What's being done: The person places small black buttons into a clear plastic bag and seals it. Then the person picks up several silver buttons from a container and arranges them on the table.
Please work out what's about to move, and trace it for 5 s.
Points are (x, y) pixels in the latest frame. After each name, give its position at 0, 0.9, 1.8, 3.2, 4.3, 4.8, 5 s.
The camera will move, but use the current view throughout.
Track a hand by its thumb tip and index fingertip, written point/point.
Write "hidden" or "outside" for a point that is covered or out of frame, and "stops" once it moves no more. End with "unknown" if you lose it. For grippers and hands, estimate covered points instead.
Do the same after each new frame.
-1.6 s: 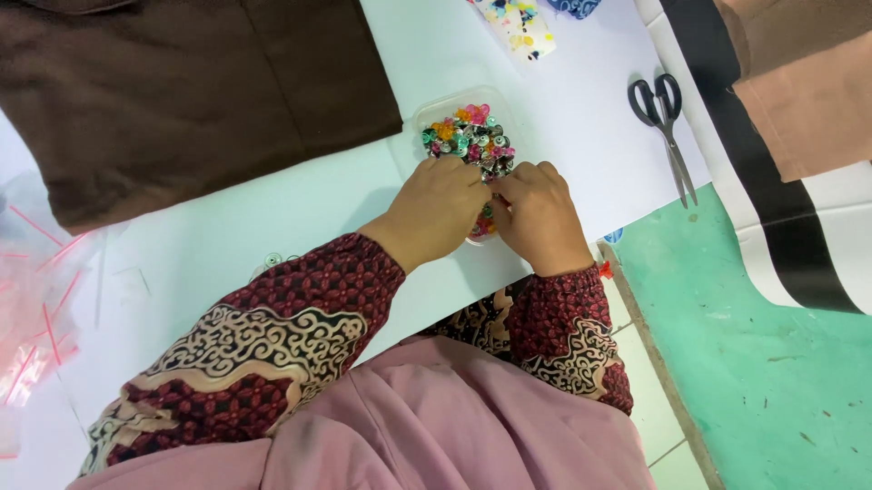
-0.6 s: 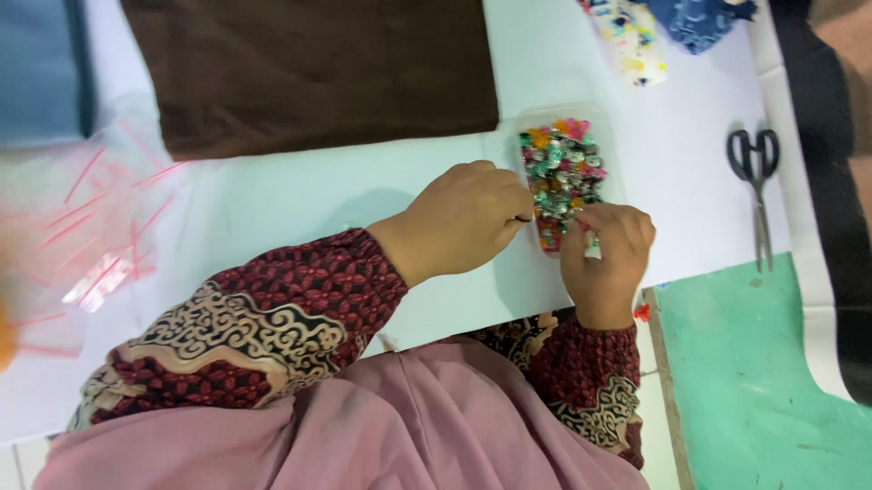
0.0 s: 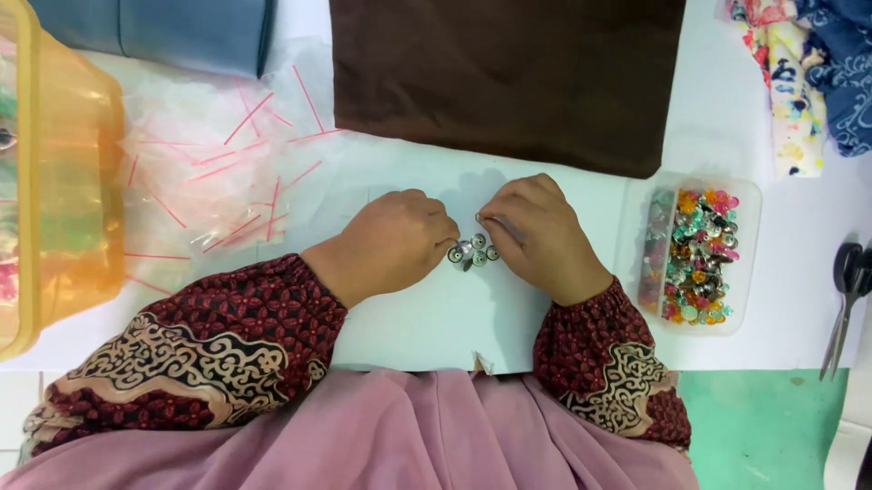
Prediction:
silver button: (581, 268) (451, 236) hidden (450, 227) stops
silver button: hidden hidden hidden hidden (731, 304) (712, 313) (705, 320)
left hand: (448, 235)/(447, 240) (458, 250)/(459, 252) (448, 235)/(445, 238) (565, 316)/(579, 309) (713, 307)/(731, 291) (701, 314)/(716, 304) (692, 321)/(711, 315)
right hand: (490, 217)/(484, 216) (498, 217)/(483, 225) (503, 215)/(490, 224) (711, 288)/(711, 277) (737, 313)/(751, 313) (714, 321)/(734, 325) (713, 329)/(729, 331)

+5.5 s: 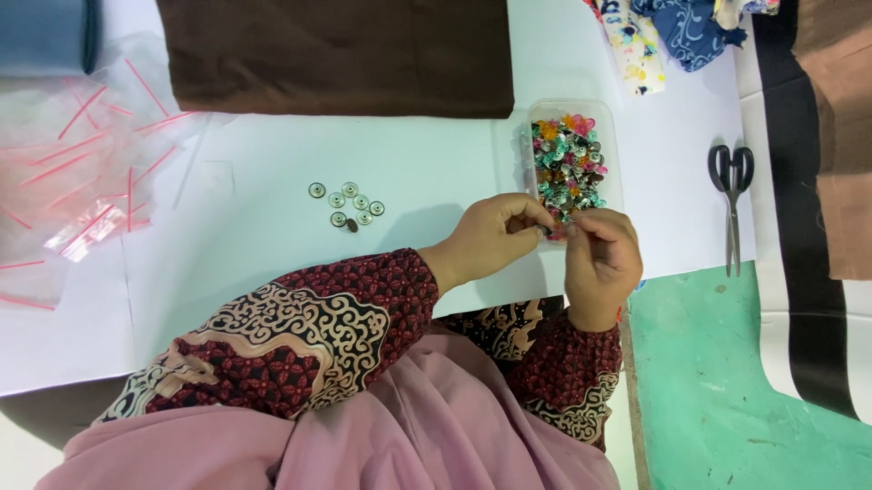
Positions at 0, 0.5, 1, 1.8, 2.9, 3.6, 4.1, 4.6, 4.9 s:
silver button: (545, 229) (468, 236) (327, 214) (325, 216) (333, 207) stops
left hand: (536, 232)/(552, 224) (461, 238)/(476, 227) (319, 217)/(327, 208) (314, 204)/(319, 190) (319, 214)/(326, 193) (330, 231)/(340, 210) (335, 246)/(348, 230) stops
right hand: (569, 224)/(577, 221) (473, 241)/(471, 235) (383, 188)/(367, 182) (355, 226)/(360, 211) (378, 188)/(357, 176) (378, 207)/(370, 204) (567, 185)/(561, 177) (555, 185)/(547, 170) (554, 187)/(548, 186)

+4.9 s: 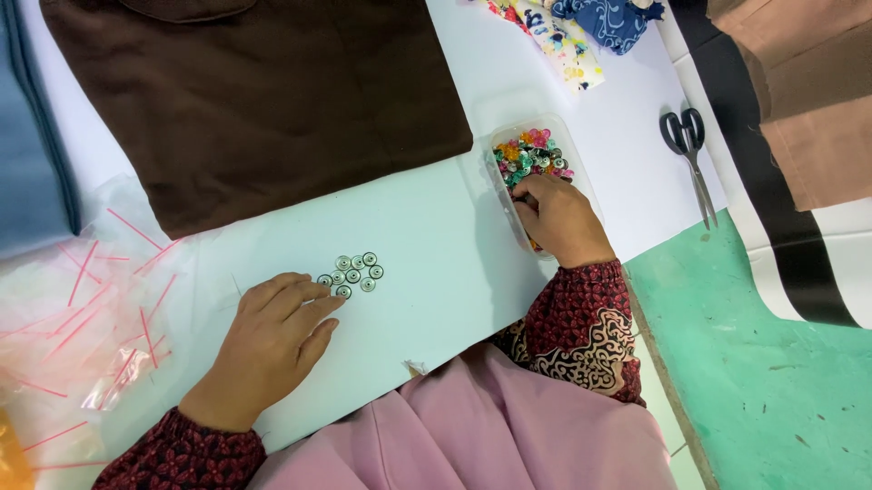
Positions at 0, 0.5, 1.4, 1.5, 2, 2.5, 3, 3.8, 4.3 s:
silver button: hidden (539, 198) (341, 240) (344, 240) (351, 244) stops
silver button: hidden hidden hidden hidden (315, 263) (318, 259) (338, 251) stops
left hand: (332, 319)/(341, 301) (473, 268)/(482, 252) (286, 259)/(288, 258) (292, 261)/(293, 262) (308, 258)/(305, 260) (302, 268)/(313, 267) (313, 270)/(326, 264) (294, 271)/(315, 268) (292, 271)/(313, 268)
right hand: (521, 202)/(515, 202) (541, 202)/(538, 197) (340, 231)/(327, 237) (342, 232)/(332, 238) (349, 224)/(339, 233) (356, 225)/(343, 235) (360, 228)/(345, 241) (365, 247)/(356, 242) (371, 257)/(360, 248)

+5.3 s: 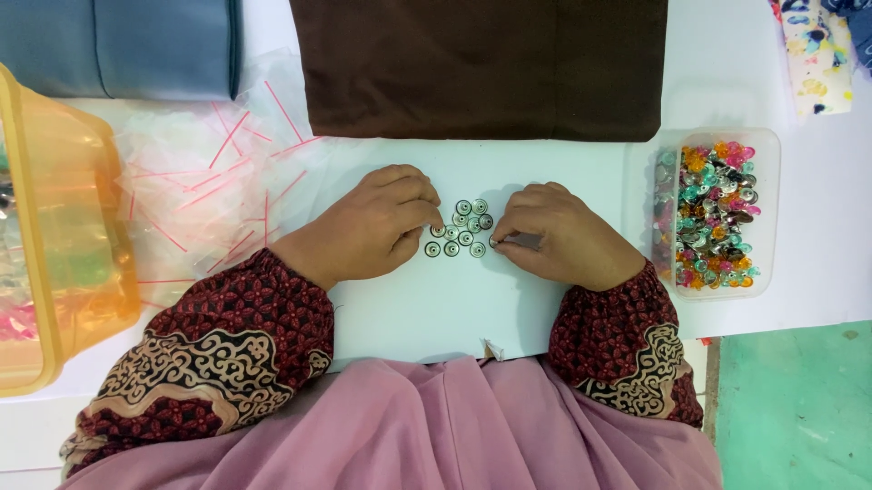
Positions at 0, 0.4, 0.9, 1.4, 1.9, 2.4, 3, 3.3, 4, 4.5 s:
small clear zip bag: hidden hidden hidden hidden hidden hidden (304, 114) (304, 114) (333, 133) (481, 137)
left hand: (423, 224)/(436, 221) (422, 224)/(438, 221) (424, 227)/(437, 222) (470, 257)/(458, 256) (675, 279)/(718, 259) (508, 319)/(520, 302) (347, 327)/(336, 305) (354, 322)/(340, 290) (318, 329)/(316, 306) (446, 157)/(451, 163)
right hand: (499, 242)/(493, 244) (494, 256)/(488, 258) (487, 254)/(478, 255) (483, 261)/(485, 262) (722, 267)/(726, 259) (572, 270)/(572, 261) (320, 270)/(304, 268) (226, 192)/(185, 173) (290, 162)/(269, 156) (502, 156)/(494, 129)

